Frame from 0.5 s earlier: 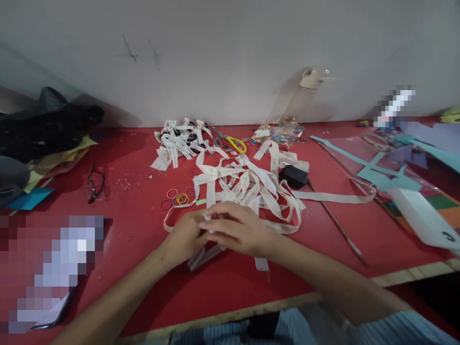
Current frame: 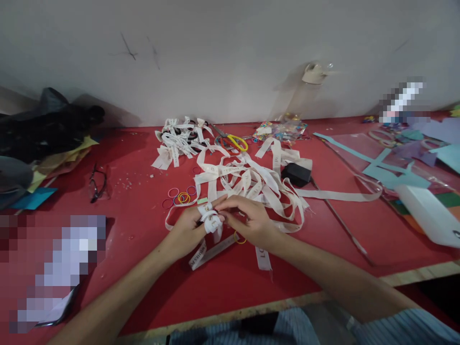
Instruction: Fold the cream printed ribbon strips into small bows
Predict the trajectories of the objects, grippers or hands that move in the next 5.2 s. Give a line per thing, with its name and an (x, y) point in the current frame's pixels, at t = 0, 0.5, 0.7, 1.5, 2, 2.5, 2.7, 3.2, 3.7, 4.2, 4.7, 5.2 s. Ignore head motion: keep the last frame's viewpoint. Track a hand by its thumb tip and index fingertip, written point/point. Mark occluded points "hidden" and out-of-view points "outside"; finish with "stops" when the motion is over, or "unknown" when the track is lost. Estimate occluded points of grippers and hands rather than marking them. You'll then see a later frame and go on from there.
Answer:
cream printed ribbon strip: (211, 219) (206, 213) (201, 207) (194, 206) (196, 208) (197, 211) (198, 211) (199, 207) (200, 212) stops
pink rubber band: (209, 205) (219, 207) (216, 208) (208, 214) (208, 213) (204, 216) (202, 212) (202, 200) (210, 198) stops
left hand: (221, 219)/(226, 221) (217, 208)/(222, 206) (212, 202)/(214, 203) (201, 190)/(210, 205) (202, 192)/(215, 205) (203, 194)/(215, 200) (202, 193)/(217, 202) (200, 190)/(215, 206) (207, 194)/(215, 207) (209, 198)/(223, 209) (211, 199)/(227, 207) (212, 199)/(218, 214)
right hand: (223, 215)/(216, 211) (220, 219)/(220, 216) (220, 215)/(220, 209) (213, 220)/(218, 213) (210, 223)/(217, 226) (205, 241)/(210, 242) (207, 241)/(211, 245) (216, 225)/(220, 231) (211, 225)/(210, 227) (215, 219)/(203, 217) (212, 222)/(209, 215) (214, 223)/(210, 221)

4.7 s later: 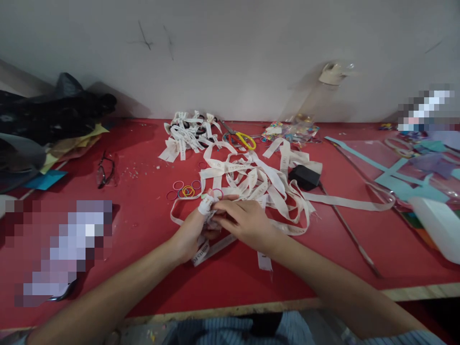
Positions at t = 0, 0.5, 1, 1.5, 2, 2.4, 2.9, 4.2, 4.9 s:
cream printed ribbon strip: (206, 206) (207, 206) (206, 207) (207, 207) (207, 205) (205, 206) (207, 207) (212, 213) (214, 214)
pink rubber band: (217, 195) (217, 195) (217, 195) (216, 193) (216, 193) (215, 193) (217, 193) (228, 201) (227, 202)
left hand: (216, 193)/(232, 203) (217, 193)/(222, 210) (219, 194)/(220, 210) (218, 193)/(220, 210) (219, 194)/(217, 212) (216, 192)/(215, 211) (219, 199)/(219, 212) (226, 201)/(230, 216) (226, 208)/(223, 224)
right hand: (215, 217)/(213, 210) (217, 218)/(214, 215) (218, 220)/(208, 218) (216, 216)/(210, 212) (217, 216)/(214, 215) (217, 216)/(216, 221) (221, 213)/(212, 212) unknown

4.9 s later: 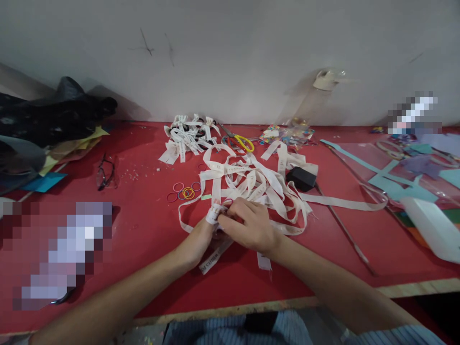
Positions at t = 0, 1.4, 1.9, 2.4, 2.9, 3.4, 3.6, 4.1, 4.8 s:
left hand: (226, 209)/(223, 225) (227, 206)/(227, 227) (220, 200)/(221, 218) (218, 199)/(217, 217) (218, 198)/(218, 220) (223, 200)/(225, 228) (221, 200)/(227, 225) (224, 199)/(226, 223) (221, 199)/(225, 216)
right hand: (225, 215)/(218, 219) (223, 218)/(222, 223) (224, 220)/(214, 219) (224, 219)/(211, 214) (223, 216)/(214, 214) (225, 215)/(222, 223) (223, 215)/(221, 222) (226, 218)/(220, 221) (222, 224)/(215, 218)

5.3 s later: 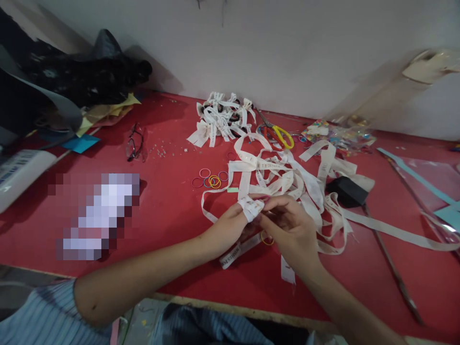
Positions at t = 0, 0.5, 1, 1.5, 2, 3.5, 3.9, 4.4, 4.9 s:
cream printed ribbon strip: (251, 208) (252, 209) (247, 204) (245, 207) (242, 210) (242, 205) (241, 203) (243, 206) (243, 217)
left hand: (264, 203)/(271, 203) (268, 208)/(276, 200) (261, 202)/(274, 194) (259, 201)/(272, 196) (258, 199)/(272, 200) (261, 201)/(262, 175) (259, 201)/(263, 173) (258, 202)/(267, 180) (268, 223)/(277, 183)
right hand: (257, 215)/(264, 211) (261, 216)/(263, 189) (256, 219)/(255, 211) (250, 229)/(250, 221) (251, 232)/(249, 225) (254, 237)/(250, 207) (253, 234)/(248, 202) (256, 242)/(243, 212) (268, 260)/(250, 221)

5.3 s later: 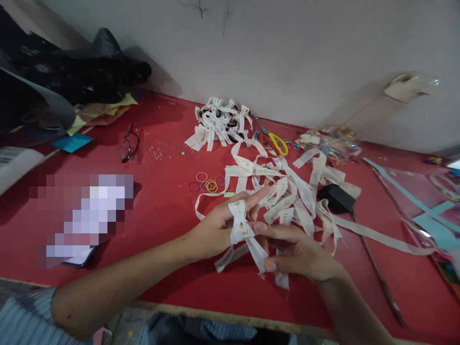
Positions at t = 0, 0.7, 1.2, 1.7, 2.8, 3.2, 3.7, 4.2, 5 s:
cream printed ribbon strip: (241, 224) (243, 227) (243, 223) (252, 234) (249, 224) (240, 217) (227, 204) (230, 207) (236, 209)
left hand: (263, 229)/(271, 187) (265, 231)/(273, 190) (264, 227)/(273, 189) (268, 239)/(281, 208) (267, 229)/(274, 195) (262, 226)/(271, 206) (242, 194)/(250, 178) (247, 203)/(260, 179) (255, 208)/(259, 182)
right hand: (268, 269)/(248, 228) (267, 271)/(243, 244) (259, 253)/(254, 238) (253, 245)/(242, 235) (247, 226)/(251, 231) (251, 219)/(247, 225) (234, 209)/(231, 213) (237, 216)/(237, 203) (245, 206)/(242, 199)

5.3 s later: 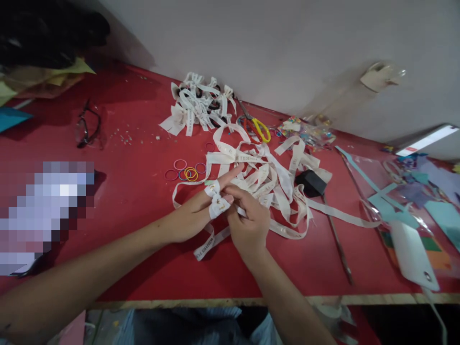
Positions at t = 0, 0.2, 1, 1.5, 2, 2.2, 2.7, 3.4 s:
cream printed ribbon strip: (216, 199) (217, 198) (219, 196) (219, 198) (214, 192) (219, 192) (220, 192) (230, 185)
left hand: (235, 201)/(240, 169) (233, 198)/(240, 168) (232, 194)/(239, 172) (233, 195)/(247, 177) (228, 188)/(239, 177) (229, 190)/(239, 180) (226, 192)/(240, 191) (221, 183)/(223, 171)
right hand: (226, 199)/(220, 192) (227, 197)/(220, 189) (222, 205)/(221, 192) (223, 202)/(225, 204) (223, 199)/(225, 199) (223, 196)/(226, 196) (226, 200)/(230, 203) (231, 193)/(234, 196)

